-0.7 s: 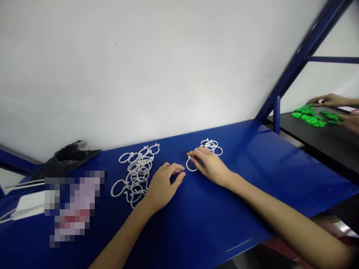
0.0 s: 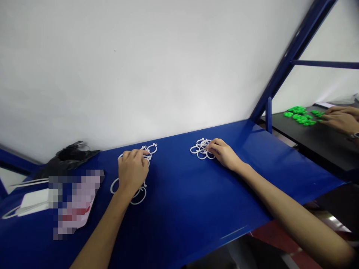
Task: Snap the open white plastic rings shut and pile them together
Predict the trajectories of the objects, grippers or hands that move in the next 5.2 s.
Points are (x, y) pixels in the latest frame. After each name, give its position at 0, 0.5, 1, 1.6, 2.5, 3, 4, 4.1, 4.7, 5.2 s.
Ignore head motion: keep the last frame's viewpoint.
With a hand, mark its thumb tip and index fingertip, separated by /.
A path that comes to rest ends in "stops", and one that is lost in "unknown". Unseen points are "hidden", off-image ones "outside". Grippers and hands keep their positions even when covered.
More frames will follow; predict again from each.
white plastic snap ring: hidden hidden (176, 162) (193, 180) (195, 180) (211, 150) (218, 147) (218, 148) (220, 152) (220, 152)
white plastic snap ring: hidden hidden hidden hidden hidden hidden (161, 160) (165, 159) (188, 175) (191, 178)
left hand: (143, 157)/(148, 155) (156, 161)/(156, 151) (176, 168)/(178, 173) (187, 172)/(191, 173) (186, 176)/(189, 177) (172, 167)/(174, 159) (161, 162)/(162, 159) (162, 161)/(162, 159) (179, 172)/(181, 174) (182, 175)/(184, 179)
right hand: (209, 149)/(205, 150) (210, 148)/(205, 147) (192, 169)/(191, 167) (193, 174)/(192, 176) (192, 176)/(191, 174) (211, 149)/(208, 149) (215, 143)/(212, 142) (212, 144)/(209, 143) (187, 185)/(181, 170) (189, 187)/(183, 174)

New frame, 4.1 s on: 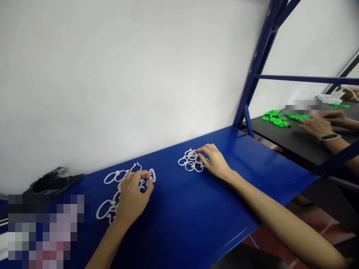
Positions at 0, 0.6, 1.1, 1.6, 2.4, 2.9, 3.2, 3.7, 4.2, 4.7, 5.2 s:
white plastic snap ring: (152, 176) (176, 190) (179, 193) (185, 178) (203, 155) (204, 156) (204, 157) (204, 157) (204, 157) (204, 157) hidden
white plastic snap ring: hidden hidden hidden hidden hidden (166, 187) (172, 194) (177, 195) (180, 208) (174, 186) (194, 160)
left hand: (150, 178)/(150, 175) (167, 188)/(168, 189) (169, 190)/(172, 195) (170, 189)/(173, 184) (157, 184)/(162, 179) (171, 190)/(170, 189) (173, 189)/(167, 194) (173, 190)/(170, 184) (172, 196)/(171, 195) (175, 191)/(173, 196) (162, 184)/(158, 173)
right hand: (198, 154)/(196, 154) (175, 201)/(169, 185) (178, 203)/(171, 189) (185, 173)/(182, 174) (204, 152)/(199, 151) (191, 168)/(184, 164) (176, 207)/(170, 186) (178, 191)/(173, 191) (178, 201)/(174, 205) (180, 189)/(172, 179) (193, 162)/(192, 162)

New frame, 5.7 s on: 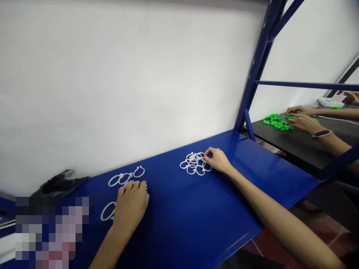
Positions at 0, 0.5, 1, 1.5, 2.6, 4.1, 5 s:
white plastic snap ring: hidden (149, 184) (169, 198) (180, 195) (183, 196) (180, 194) (173, 185)
left hand: (145, 189)/(145, 186) (151, 184)/(151, 180) (171, 191)/(170, 189) (175, 195)/(173, 187) (151, 190)/(165, 179) (169, 188)/(174, 190) (175, 192)/(176, 194)
right hand: (206, 157)/(206, 157) (208, 151)/(208, 153) (179, 198)/(172, 186) (180, 189)/(178, 187) (183, 189)/(178, 191) (179, 188)/(181, 189) (181, 189)/(176, 177)

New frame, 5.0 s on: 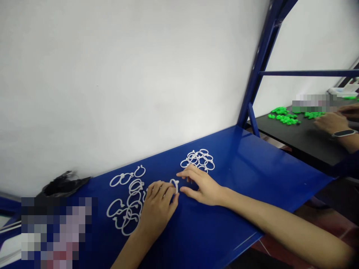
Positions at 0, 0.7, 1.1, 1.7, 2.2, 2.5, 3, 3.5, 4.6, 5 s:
white plastic snap ring: (174, 185) (181, 171) (207, 153) (207, 152) hidden hidden hidden hidden hidden hidden
white plastic snap ring: hidden hidden (165, 193) (167, 193) (172, 194) (172, 203) (173, 198) (177, 189) (186, 204) (194, 166)
left hand: (176, 193)/(177, 194) (172, 188)/(176, 179) (167, 188)/(163, 181) (166, 187)/(168, 188) (169, 186)/(170, 189) (170, 187)/(173, 189) (169, 186)/(173, 189) (172, 190)/(175, 181) (179, 196)/(181, 197) (165, 191)/(173, 184)
right hand: (182, 190)/(177, 177) (190, 172)/(188, 172) (206, 150)/(206, 151) (205, 149)/(204, 150) (180, 205)/(173, 190) (181, 200)/(180, 194) (179, 208)/(179, 202) (183, 196)/(182, 195) (185, 199)/(187, 202) (192, 165)/(192, 166)

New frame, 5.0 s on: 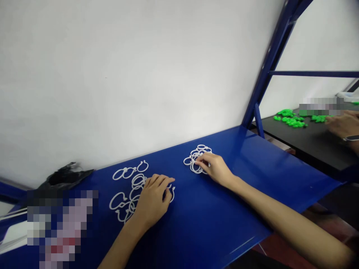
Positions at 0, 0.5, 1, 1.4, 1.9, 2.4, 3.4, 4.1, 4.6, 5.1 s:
white plastic snap ring: (198, 163) (205, 146) (203, 148) (202, 147) (200, 146) (200, 146) (200, 146) (200, 146) (200, 146) hidden
white plastic snap ring: (169, 195) (169, 196) (170, 195) (171, 188) (182, 196) (181, 189) (184, 196) (181, 187) (184, 201) (209, 152)
left hand: (168, 187)/(176, 181) (169, 187)/(172, 189) (170, 186)/(171, 189) (167, 182)/(168, 184) (172, 183)/(172, 184) (181, 195)/(181, 187) (177, 187)/(178, 190) (177, 185)/(174, 189) (179, 190)/(177, 194) (150, 185)/(157, 180)
right hand: (196, 162)/(196, 163) (208, 143)/(206, 143) (203, 144)/(203, 146) (197, 150)/(196, 151) (178, 184)/(177, 186) (182, 181)/(178, 182) (180, 191)/(180, 192) (183, 184)/(174, 178) (183, 196)/(178, 197) (204, 149)/(205, 150)

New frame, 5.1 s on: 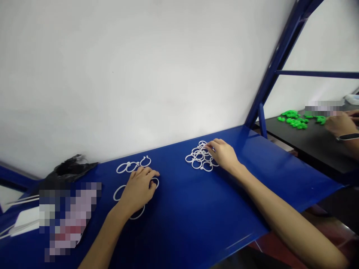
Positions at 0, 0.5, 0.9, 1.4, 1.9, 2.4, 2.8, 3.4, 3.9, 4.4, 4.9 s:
white plastic snap ring: (153, 182) (169, 186) (168, 186) (181, 185) (180, 184) (185, 193) (187, 191) (204, 154) hidden hidden hidden
white plastic snap ring: hidden hidden hidden hidden hidden hidden hidden (145, 175) (167, 169) (182, 185) (186, 199)
left hand: (152, 180)/(159, 175) (169, 182)/(176, 175) (172, 189)/(169, 174) (182, 187)/(181, 176) (175, 176)/(172, 183) (180, 184)/(177, 185) (179, 184)/(177, 182) (144, 176)/(148, 171) (165, 175)/(164, 172) (178, 181)/(181, 180) (177, 188)/(179, 194)
right hand: (206, 147)/(207, 148) (209, 146)/(211, 148) (206, 146)/(206, 146) (182, 182)/(182, 183) (180, 189)/(178, 178) (183, 187)/(182, 189) (186, 185)/(181, 185) (203, 154)/(203, 156) (190, 170)/(187, 162) (186, 181)/(180, 178) (185, 192)/(182, 196)

